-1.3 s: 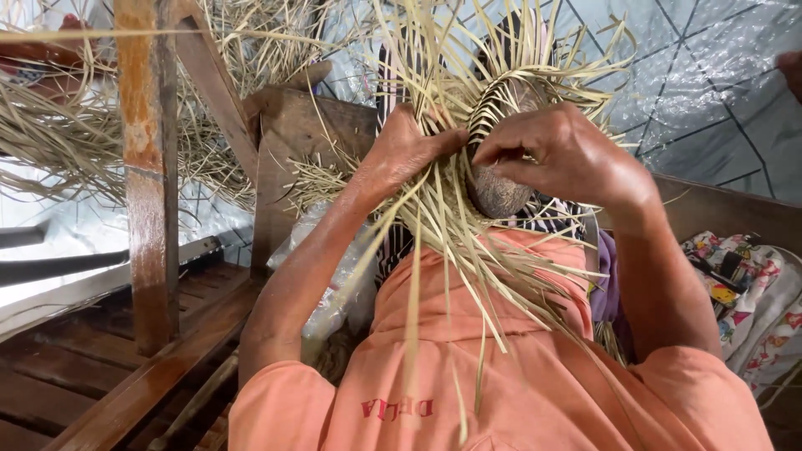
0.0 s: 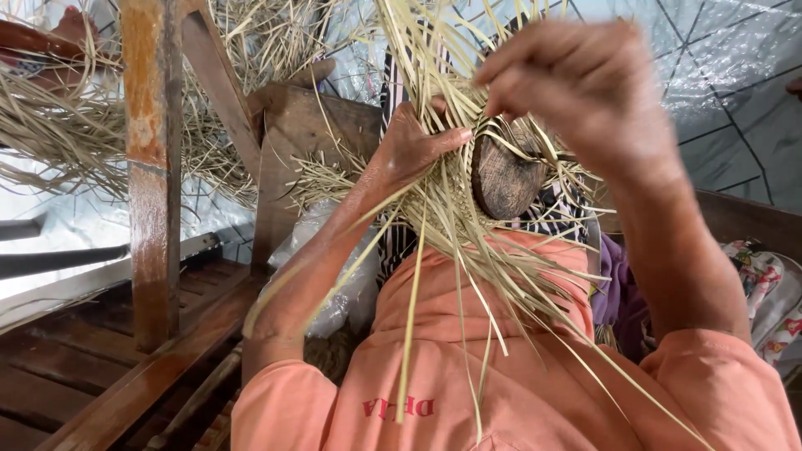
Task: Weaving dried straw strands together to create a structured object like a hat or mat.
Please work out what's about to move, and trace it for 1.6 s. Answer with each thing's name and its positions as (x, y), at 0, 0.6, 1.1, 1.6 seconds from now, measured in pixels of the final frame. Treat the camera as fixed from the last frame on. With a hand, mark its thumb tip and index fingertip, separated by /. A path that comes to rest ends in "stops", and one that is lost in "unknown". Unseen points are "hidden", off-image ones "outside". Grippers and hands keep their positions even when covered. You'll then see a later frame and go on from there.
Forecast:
left hand: (468, 137)/(449, 111) (463, 142)/(460, 136) (458, 140)/(438, 136) (425, 114)/(413, 105)
right hand: (503, 80)/(486, 76) (473, 123)/(475, 126) (482, 131)/(477, 156) (458, 264)/(449, 269)

